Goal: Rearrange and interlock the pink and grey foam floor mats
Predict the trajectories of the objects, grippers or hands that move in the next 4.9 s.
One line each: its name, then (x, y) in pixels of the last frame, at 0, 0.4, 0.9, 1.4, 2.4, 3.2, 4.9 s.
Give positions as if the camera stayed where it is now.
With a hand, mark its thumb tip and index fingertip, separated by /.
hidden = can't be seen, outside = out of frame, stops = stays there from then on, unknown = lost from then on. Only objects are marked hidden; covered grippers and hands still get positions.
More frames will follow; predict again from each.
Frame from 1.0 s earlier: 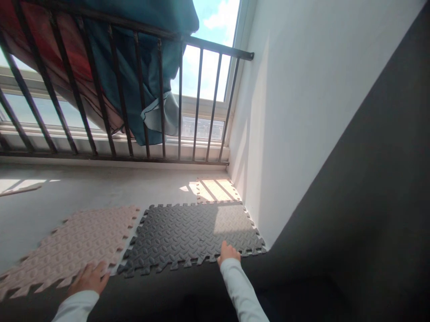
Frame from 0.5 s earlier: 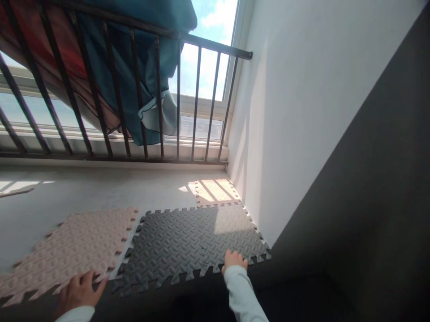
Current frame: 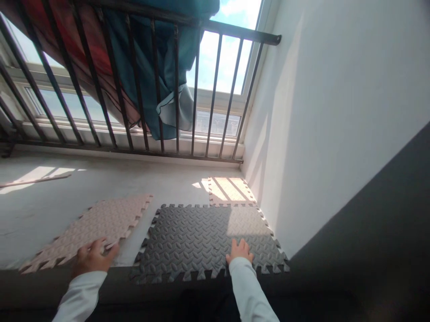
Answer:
pink foam floor mat: (97, 231) (111, 225) (118, 239) (115, 243) (113, 245) stops
left hand: (112, 243)/(103, 239) (133, 228)/(129, 225) (125, 269)/(139, 255) (114, 287)/(132, 267) (123, 281)/(132, 269) (124, 279)/(132, 270) (126, 279)/(132, 273)

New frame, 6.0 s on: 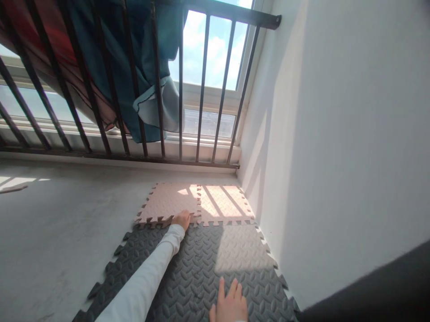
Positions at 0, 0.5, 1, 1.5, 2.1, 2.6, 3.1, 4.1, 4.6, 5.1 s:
left hand: (188, 216)/(188, 217) (188, 223)/(188, 224) (195, 220)/(196, 217) (196, 223)/(200, 216) (175, 230)/(177, 221) (176, 230)/(179, 224) (185, 235)/(182, 223) (170, 230)/(163, 220) (162, 233)/(160, 223) (154, 233)/(158, 225)
right hand: (211, 306)/(223, 279) (212, 306)/(223, 280) (213, 306)/(222, 279) (214, 307)/(221, 280) (218, 303)/(222, 279) (217, 303)/(223, 278) (217, 301)/(223, 278) (218, 301)/(223, 277) (220, 300)/(223, 276) (222, 299)/(223, 277)

